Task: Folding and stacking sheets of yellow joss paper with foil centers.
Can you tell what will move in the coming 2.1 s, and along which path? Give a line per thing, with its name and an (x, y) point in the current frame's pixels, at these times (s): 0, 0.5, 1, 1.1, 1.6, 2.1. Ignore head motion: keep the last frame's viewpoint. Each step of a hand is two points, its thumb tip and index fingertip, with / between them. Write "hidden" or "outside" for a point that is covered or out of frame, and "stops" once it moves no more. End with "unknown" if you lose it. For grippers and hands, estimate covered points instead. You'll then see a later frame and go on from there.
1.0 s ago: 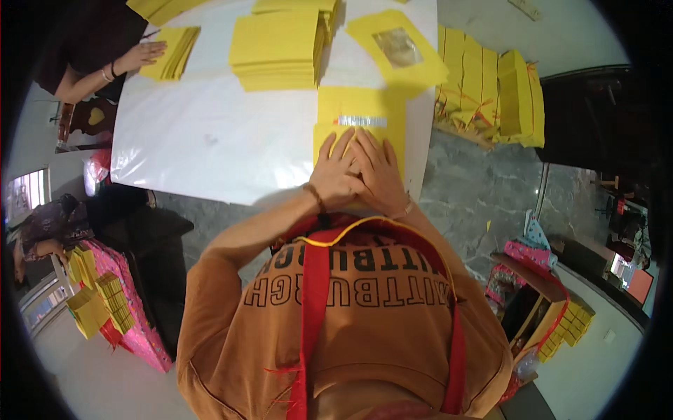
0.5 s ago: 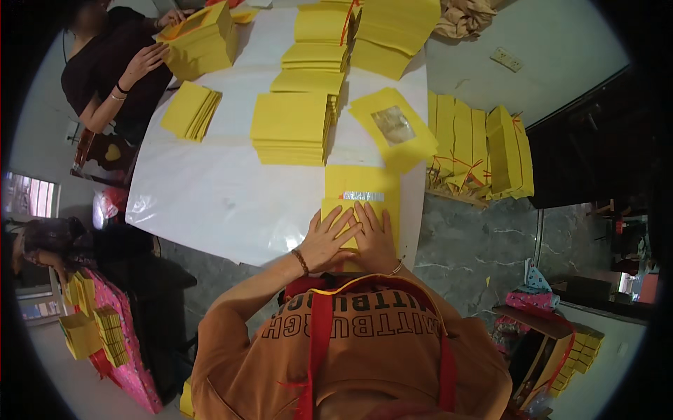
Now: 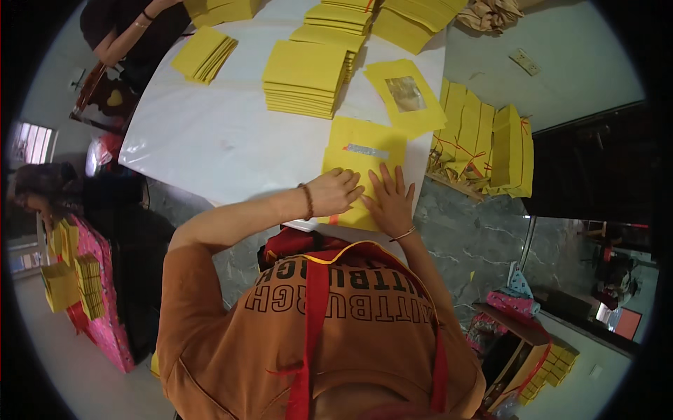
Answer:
folded yellow joss paper sheet: (362, 181) (355, 86) (316, 80) (310, 80) stops
left hand: (347, 214)/(362, 191) (319, 90)/(347, 73) (302, 85)/(312, 74) (302, 90)/(313, 80) (286, 100)/(296, 81) (286, 99)/(294, 78)
right hand: (365, 197)/(372, 173) (426, 204)/(433, 188) (369, 109)/(370, 96) (334, 95)/(334, 77) (322, 107)/(327, 84) (323, 95)/(326, 85)

